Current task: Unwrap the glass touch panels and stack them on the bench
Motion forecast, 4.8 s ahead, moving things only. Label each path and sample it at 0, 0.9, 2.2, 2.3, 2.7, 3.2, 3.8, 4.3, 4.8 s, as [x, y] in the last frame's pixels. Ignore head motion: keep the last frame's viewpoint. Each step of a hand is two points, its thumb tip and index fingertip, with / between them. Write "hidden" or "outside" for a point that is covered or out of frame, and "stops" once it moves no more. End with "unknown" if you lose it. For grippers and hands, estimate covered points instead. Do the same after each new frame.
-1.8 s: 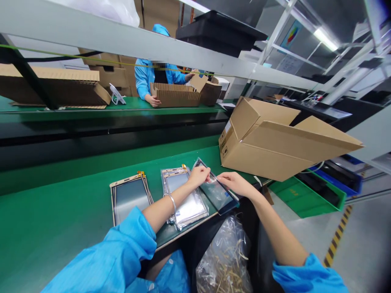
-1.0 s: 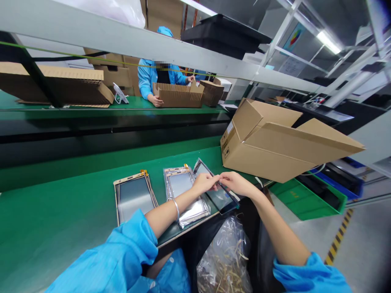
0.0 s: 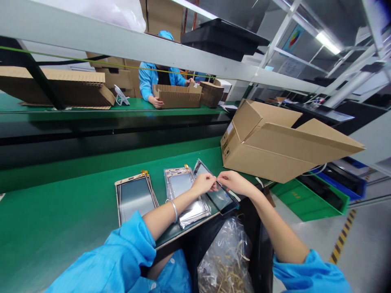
glass touch panel with orange ribbon cable: [218, 192] [216, 191] [127, 206] [126, 207] [128, 218] [113, 239] [80, 254] [40, 257] [10, 259]
clear plastic panel sleeve: [218, 192] [216, 191] [127, 204] [126, 205] [142, 188] [129, 208] [123, 231] [325, 265] [226, 233]
left hand: [220, 179]/[219, 179] [215, 174]/[213, 175] [103, 199]/[127, 192] [102, 201]/[127, 193] [116, 231]/[124, 208] [98, 249]/[114, 232] [60, 269]/[65, 230] unknown
right hand: [218, 179]/[219, 186] [218, 176]/[217, 182] [118, 246]/[113, 243] [118, 246]/[112, 244] [173, 171]/[174, 177] [143, 187]/[145, 193] [139, 215]/[141, 222] [305, 250]/[303, 246] [217, 221]/[220, 228]

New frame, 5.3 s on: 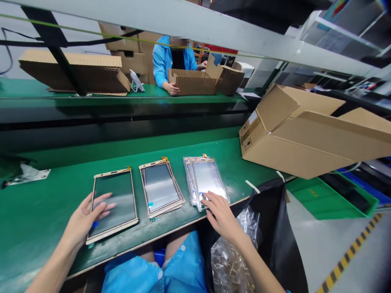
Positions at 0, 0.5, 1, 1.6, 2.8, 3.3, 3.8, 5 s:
glass touch panel with orange ribbon cable: [114, 203] [147, 231] [135, 250] [122, 280] [119, 280] [130, 249] [129, 215] [137, 231]
left hand: [111, 208]/[103, 190] [136, 223]/[145, 208] [126, 238]/[141, 228] [130, 261]/[142, 257] [124, 266]/[137, 265] [128, 229]/[137, 227] [115, 221]/[125, 201] [126, 238]/[134, 217]
right hand: [209, 211]/[199, 203] [167, 171]/[164, 188] [163, 195]/[169, 206] [152, 212]/[155, 220] [157, 220]/[159, 227] [201, 250]/[202, 259] [215, 245]/[213, 244] unknown

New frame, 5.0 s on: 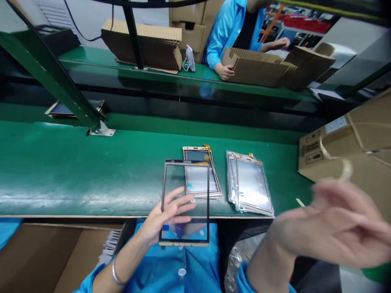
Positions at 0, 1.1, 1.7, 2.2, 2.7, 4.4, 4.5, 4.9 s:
glass touch panel with orange ribbon cable: [186, 203] [167, 176] [166, 185] [165, 175] [163, 168] [8, 183] stops
stack of beige-edged glass touch panels: [73, 109] [73, 109] [73, 109] [73, 109] [73, 109] [73, 109] [123, 106] [143, 107]
glass touch panel with orange ribbon cable: hidden hidden hidden hidden hidden [141, 114] [143, 114] [153, 115]
thin beige adhesive backing strip: hidden hidden [193, 230] [214, 246] hidden hidden hidden hidden
left hand: [176, 205]/[183, 189] [164, 184]/[163, 169] [168, 205]/[167, 186] [166, 185]/[163, 170] [167, 181]/[163, 166] [112, 132]/[112, 130] [125, 121]/[124, 119] [139, 113]/[138, 115]

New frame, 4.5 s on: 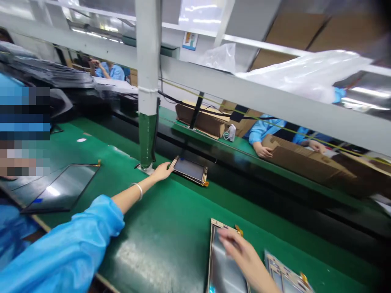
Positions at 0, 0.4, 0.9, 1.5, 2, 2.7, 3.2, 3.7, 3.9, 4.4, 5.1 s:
stack of beige-edged glass touch panels: [190, 169] [195, 170] [202, 171] [180, 213] [187, 257] [194, 259] [206, 262] [204, 263] [207, 266] [210, 261] [210, 261]
glass touch panel with orange ribbon cable: [190, 168] [194, 169] [201, 172] [177, 213] [186, 252] [193, 254] [205, 258] [203, 258] [208, 260] outside outside
thin beige adhesive backing strip: hidden hidden hidden hidden hidden hidden hidden hidden hidden [239, 248] outside
left hand: [173, 167]/[172, 165] [184, 163]/[181, 163] [193, 161]/[191, 161] [166, 232]/[164, 217] outside [185, 251]/[180, 226] [201, 260]/[195, 233] [198, 262]/[190, 229] [207, 262]/[196, 227] outside/[212, 275] outside
right hand: [221, 230]/[216, 225] [211, 176]/[212, 176] [213, 174]/[214, 176] [189, 193]/[190, 195] [191, 217]/[188, 209] [210, 266]/[215, 285] [219, 272]/outside outside/[222, 275] outside/[222, 274] [265, 287]/[237, 288] outside

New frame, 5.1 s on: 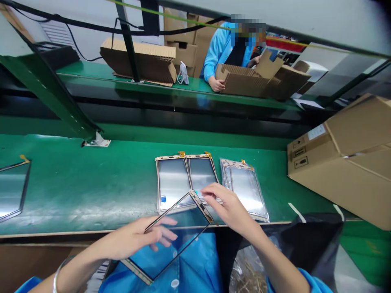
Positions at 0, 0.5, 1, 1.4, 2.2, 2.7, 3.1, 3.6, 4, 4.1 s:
glass touch panel with orange ribbon cable: [168, 237] [170, 247] [161, 237] [173, 243] [172, 184] [190, 195] [188, 193] [175, 192] [182, 199] [188, 209]
thin beige adhesive backing strip: [202, 207] [206, 223] [263, 245] hidden hidden hidden hidden hidden hidden hidden
left hand: [167, 231]/[176, 223] [166, 244]/[179, 237] [156, 219]/[169, 215] [169, 236]/[180, 231] [163, 185]/[168, 175] [175, 195]/[181, 182] [178, 200]/[184, 187] [164, 195]/[170, 181] [175, 202]/[179, 188] [178, 203]/[186, 193]
right hand: [205, 197]/[200, 199] [204, 205]/[201, 212] [298, 244]/[301, 253] [212, 207]/[207, 205] unknown

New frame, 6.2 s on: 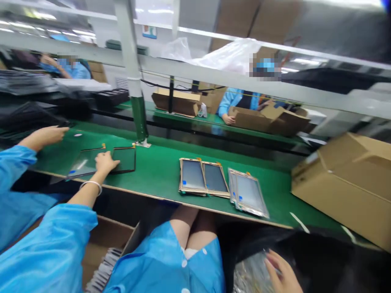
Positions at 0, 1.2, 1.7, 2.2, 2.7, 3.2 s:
glass touch panel with orange ribbon cable: [123, 160] hidden [147, 148] stops
glass touch panel with orange ribbon cable: [249, 194] [254, 188] [213, 183] [210, 182] [215, 180] [210, 192]
clear plastic panel sleeve: [249, 194] [254, 188] [213, 183] [210, 182] [216, 176] [256, 180]
left hand: [123, 152]/[119, 149] [244, 177]/[241, 173] [207, 170]/[212, 169] [204, 169]/[207, 167] [211, 167]/[214, 167] [208, 182]/[208, 180]
right hand: [266, 263]/[265, 259] [263, 175]/[261, 182] [211, 196]/[209, 189] [209, 194]/[205, 189] [214, 182]/[210, 182] [275, 170]/[276, 175]

